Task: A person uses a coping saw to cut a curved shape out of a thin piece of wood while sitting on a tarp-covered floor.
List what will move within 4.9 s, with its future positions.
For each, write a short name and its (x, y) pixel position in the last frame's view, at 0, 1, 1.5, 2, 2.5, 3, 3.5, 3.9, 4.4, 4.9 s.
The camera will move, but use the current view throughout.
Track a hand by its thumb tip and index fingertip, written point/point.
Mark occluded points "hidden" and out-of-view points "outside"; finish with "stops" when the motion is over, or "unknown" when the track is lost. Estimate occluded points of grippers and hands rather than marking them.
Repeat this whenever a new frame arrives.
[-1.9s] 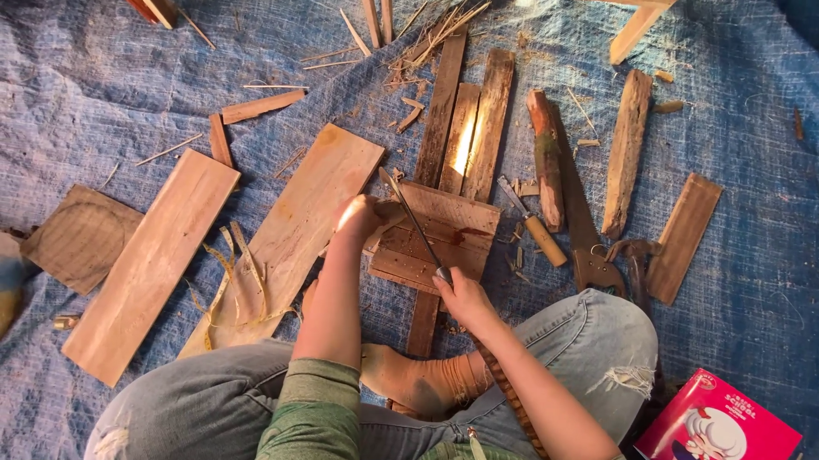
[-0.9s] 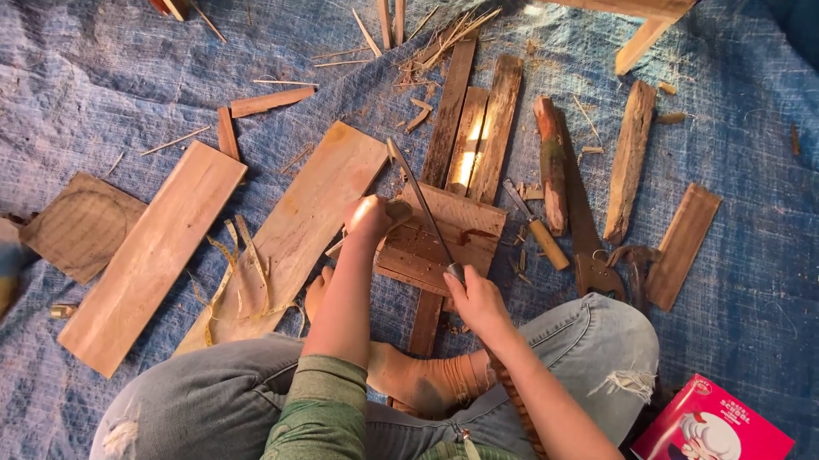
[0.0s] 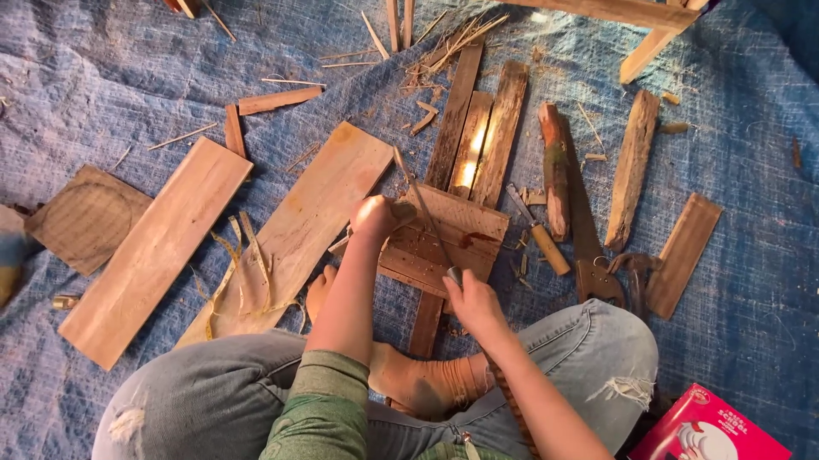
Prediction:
hooked billhook knife with long wooden handle: (454, 273) (456, 274) (460, 271) (459, 268) (452, 275) (453, 274) (457, 272) (460, 271) (461, 268) (507, 272)
small thin wood piece with curved outline: (398, 216) (400, 217) (400, 218) (402, 214) (400, 212) (401, 212) (401, 213) (404, 213) (397, 214) (424, 187)
left hand: (400, 225)/(396, 215) (397, 225)/(394, 215) (396, 218)/(391, 215) (393, 218)/(395, 211) (395, 216)/(394, 213) (398, 222)/(399, 218) (393, 218)/(394, 211) (399, 222)/(398, 217) (398, 223)/(396, 212) (431, 185)/(424, 171)
right hand: (444, 279)/(460, 294) (443, 280)/(459, 295) (445, 277)/(462, 293) (448, 274)/(465, 290) (442, 282)/(458, 295) (441, 284)/(457, 299) (446, 278)/(462, 294) (448, 278)/(465, 293) (448, 274)/(462, 288) (511, 270)/(499, 284)

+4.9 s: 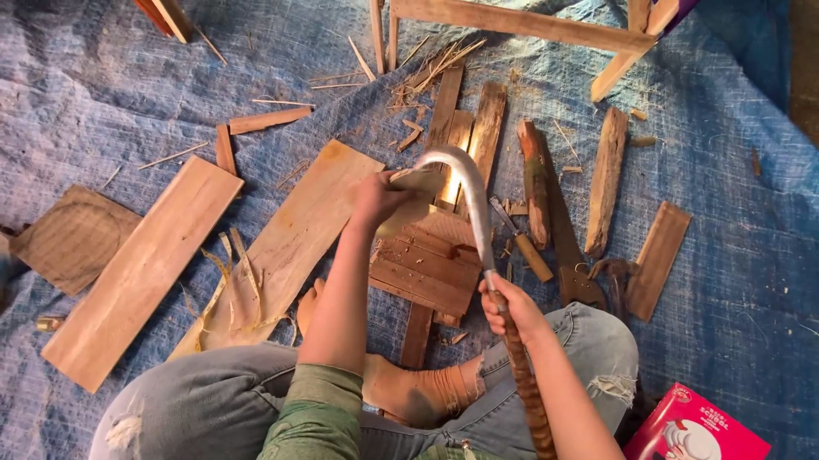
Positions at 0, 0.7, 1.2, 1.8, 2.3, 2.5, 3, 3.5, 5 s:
hooked billhook knife with long wooden handle: (490, 276) (488, 300) (488, 300) (490, 301) (487, 286) (486, 279) (488, 298) (485, 294) (503, 292)
small thin wood piece with curved outline: (409, 198) (451, 231) (457, 241) (461, 248) (465, 243) (451, 233) (427, 231) (412, 223) (419, 238)
left hand: (416, 196)/(409, 183) (448, 219)/(440, 202) (444, 227)/(431, 193) (443, 234)/(432, 198) (500, 256)/(458, 207) (471, 242)/(452, 222) (425, 227)/(424, 215) (403, 219)/(407, 209) (423, 229)/(410, 219)
right hand: (493, 273)/(483, 288) (480, 304)/(481, 314) (479, 305)/(481, 312) (504, 294)/(495, 291) (465, 270)/(467, 267) (444, 280)/(446, 269) (480, 309)/(474, 295) (476, 307)/(487, 286) (491, 305)/(492, 299)

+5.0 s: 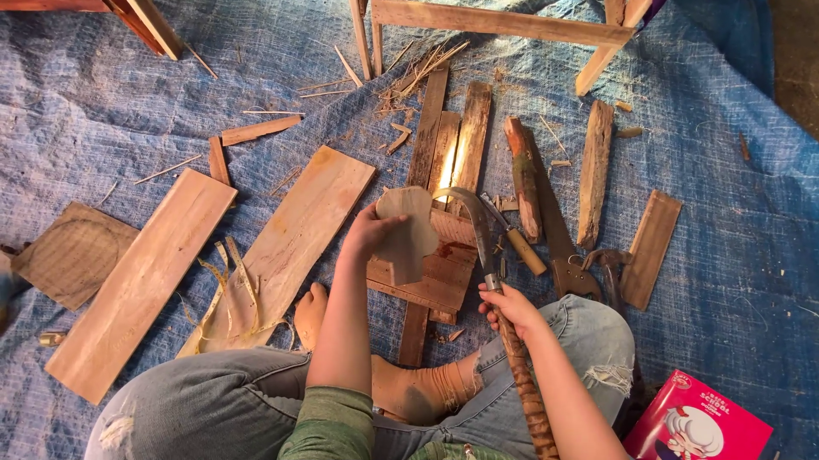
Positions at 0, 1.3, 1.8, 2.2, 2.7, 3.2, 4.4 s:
hooked billhook knife with long wooden handle: (493, 281) (426, 275) (429, 268) (427, 259) (439, 260) (433, 254) (433, 252)
small thin wood piece with curved outline: (406, 231) (373, 227) (369, 214) (367, 218) (377, 209) (379, 201) (378, 200)
left hand: (408, 223)/(396, 213) (353, 219)/(368, 218) (362, 222)/(365, 207) (368, 229)/(365, 210) (370, 221)/(376, 204) (376, 205)/(379, 196) (378, 203)/(375, 200)
right hand: (481, 295)/(482, 289) (421, 278)/(434, 282) (421, 273)/(434, 280) (418, 263)/(433, 272) (434, 264)/(446, 279) (426, 257)/(439, 265) (429, 254)/(441, 266)

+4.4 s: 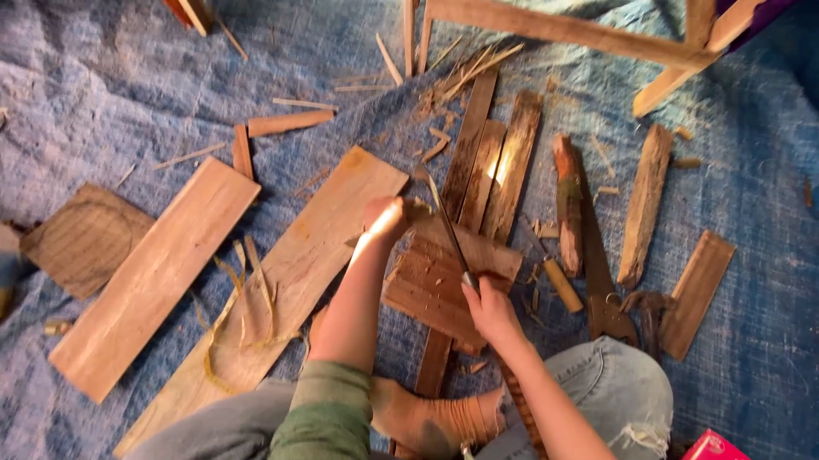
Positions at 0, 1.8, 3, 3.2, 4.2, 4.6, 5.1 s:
hooked billhook knife with long wooden handle: (470, 280) (496, 309) (492, 298) (481, 307) (495, 293) (494, 299) (480, 301)
small thin wood piece with curved outline: (412, 213) (414, 159) (419, 216) stops
left hand: (413, 218)/(409, 213) (399, 157)/(401, 156) (433, 222)/(428, 213) (431, 225)/(414, 228) (427, 224)/(423, 222) (431, 230)/(424, 223) (423, 229)/(424, 221)
right hand: (466, 283)/(476, 295) (502, 308)/(489, 322) (484, 309)/(484, 313) (479, 314)/(480, 321) (491, 303)/(489, 311) (490, 307)/(490, 314) (479, 309)/(481, 314)

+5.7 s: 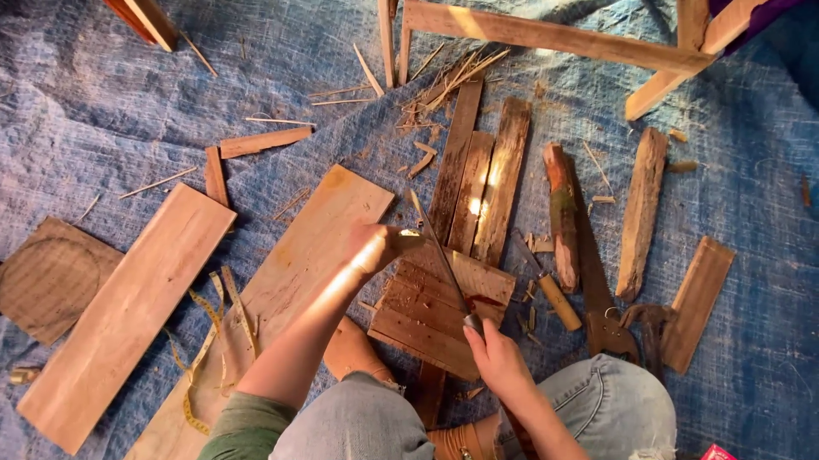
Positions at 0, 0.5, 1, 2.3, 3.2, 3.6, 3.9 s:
hooked billhook knife with long wooden handle: (472, 322) (489, 326) (491, 323) (493, 322) (492, 324) (491, 321) (478, 324)
right hand: (471, 336)/(476, 340) (483, 336)/(490, 339) (483, 338)/(493, 339) (483, 337)/(493, 339) (482, 339)/(492, 340) (485, 336)/(493, 336) (472, 338)/(481, 345)

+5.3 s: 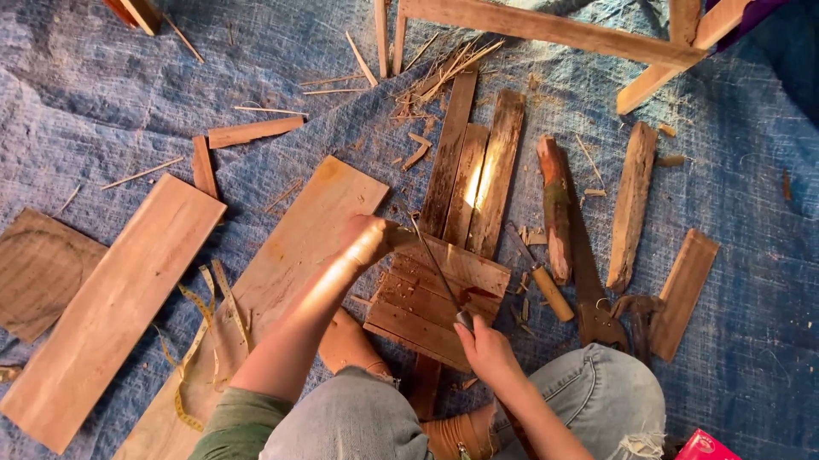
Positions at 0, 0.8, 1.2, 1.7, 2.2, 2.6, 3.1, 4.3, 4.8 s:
hooked billhook knife with long wooden handle: (465, 318) (476, 323) (467, 323) (463, 323) (461, 317) (463, 325) (462, 315) (480, 335) (479, 327)
small thin wood piece with curved outline: (398, 238) (393, 237) (393, 241) (398, 239) (397, 238) (395, 243) (396, 233) (375, 250) (393, 233)
left hand: (402, 247)/(398, 236) (387, 248)/(393, 233) (397, 252)/(391, 242) (405, 249)/(393, 246) (408, 238)/(391, 239) (402, 238)/(388, 244) (403, 242)/(389, 240) (373, 250)/(375, 241) (403, 238)/(394, 230)
right hand: (460, 333)/(470, 337) (469, 336)/(476, 337) (465, 333)/(470, 340) (461, 335)/(463, 340) (459, 324)/(462, 338) (458, 328)/(468, 333) (458, 327)/(466, 338) (478, 341)/(474, 355) (474, 336)/(475, 343)

